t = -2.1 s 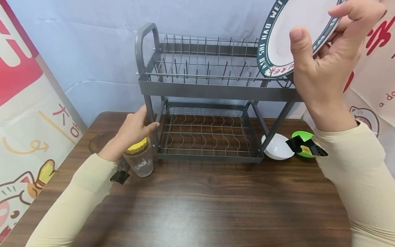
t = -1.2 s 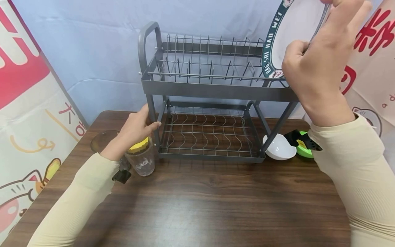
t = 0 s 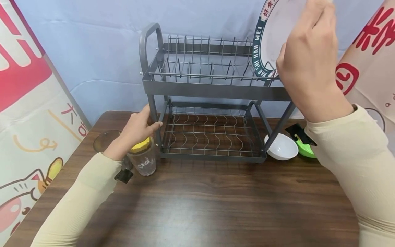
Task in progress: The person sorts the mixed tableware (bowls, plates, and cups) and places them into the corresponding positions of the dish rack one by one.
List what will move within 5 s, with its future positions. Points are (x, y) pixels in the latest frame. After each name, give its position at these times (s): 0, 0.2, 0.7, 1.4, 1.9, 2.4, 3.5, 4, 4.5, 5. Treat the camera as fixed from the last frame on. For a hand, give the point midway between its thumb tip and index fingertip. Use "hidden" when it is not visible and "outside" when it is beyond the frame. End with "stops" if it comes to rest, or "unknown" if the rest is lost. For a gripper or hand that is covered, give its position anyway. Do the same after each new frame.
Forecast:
right hand: (306, 8) (305, 6) (301, 6) (294, 17) (289, 22) (299, 14) (298, 45) (289, 77) (298, 96) (308, 103)

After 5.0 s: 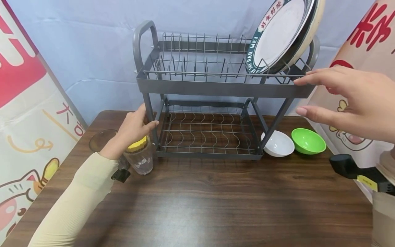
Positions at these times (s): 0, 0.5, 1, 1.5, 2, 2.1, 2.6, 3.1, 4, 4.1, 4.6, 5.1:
left hand: (160, 117) (160, 118) (160, 118) (160, 119) (160, 118) (160, 118) (160, 118) (160, 118) (160, 119) (159, 120) (154, 131) (142, 133)
right hand: (302, 100) (320, 97) (312, 110) (297, 119) (285, 129) (282, 131) (270, 140) (267, 144) stops

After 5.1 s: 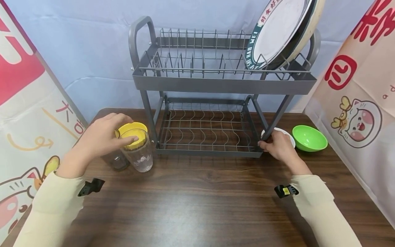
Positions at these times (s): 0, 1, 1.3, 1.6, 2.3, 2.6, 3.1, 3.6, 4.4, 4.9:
smoky gray transparent cup: (114, 157) (114, 157) (109, 149) (109, 149) (108, 149) (103, 149) (96, 146) (91, 142) (97, 135) (110, 137)
left hand: (139, 131) (113, 136) (113, 139) (113, 140) (111, 141) (109, 141) (98, 137) (96, 134) (98, 128) (116, 133)

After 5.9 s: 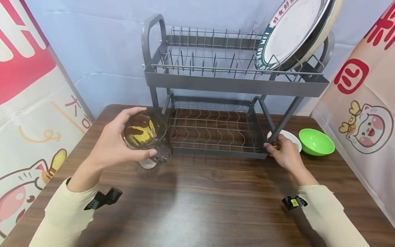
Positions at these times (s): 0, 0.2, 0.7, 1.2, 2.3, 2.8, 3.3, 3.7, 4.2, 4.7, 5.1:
smoky gray transparent cup: (150, 135) (155, 137) (171, 140) (177, 142) (196, 148) (205, 154) (205, 155) (211, 162) (210, 165) (211, 162) (209, 159)
left hand: (155, 131) (161, 133) (176, 136) (183, 137) (201, 141) (211, 149) (211, 150) (205, 151) (207, 162) (205, 159) (201, 158)
right hand: (273, 143) (273, 145) (272, 145) (270, 152) (224, 161) (213, 165) (214, 168) (223, 169) (226, 169) (228, 164) (238, 150)

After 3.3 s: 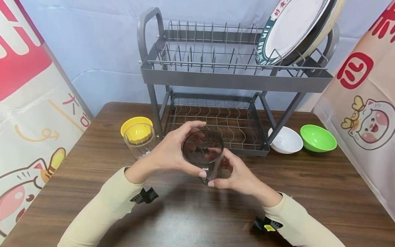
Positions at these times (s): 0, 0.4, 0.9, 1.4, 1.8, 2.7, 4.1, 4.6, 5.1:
smoky gray transparent cup: (204, 154) (210, 160) (209, 164) (211, 160) (209, 158) (215, 158) (231, 156) (232, 154) (231, 152)
left hand: (210, 149) (205, 150) (206, 161) (204, 158) (200, 157) (198, 165) (196, 146) (177, 123) (160, 106)
right hand: (213, 166) (223, 168) (226, 168) (228, 162) (238, 149) (236, 152) (251, 143) (252, 140) (251, 139)

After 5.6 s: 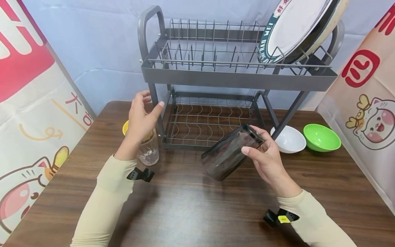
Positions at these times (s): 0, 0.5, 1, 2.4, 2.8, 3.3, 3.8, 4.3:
smoky gray transparent cup: (231, 152) (232, 152) (232, 141) (207, 108) (198, 106) (192, 103) stops
right hand: (251, 139) (251, 139) (247, 127) (212, 99) (204, 99) (195, 96) stops

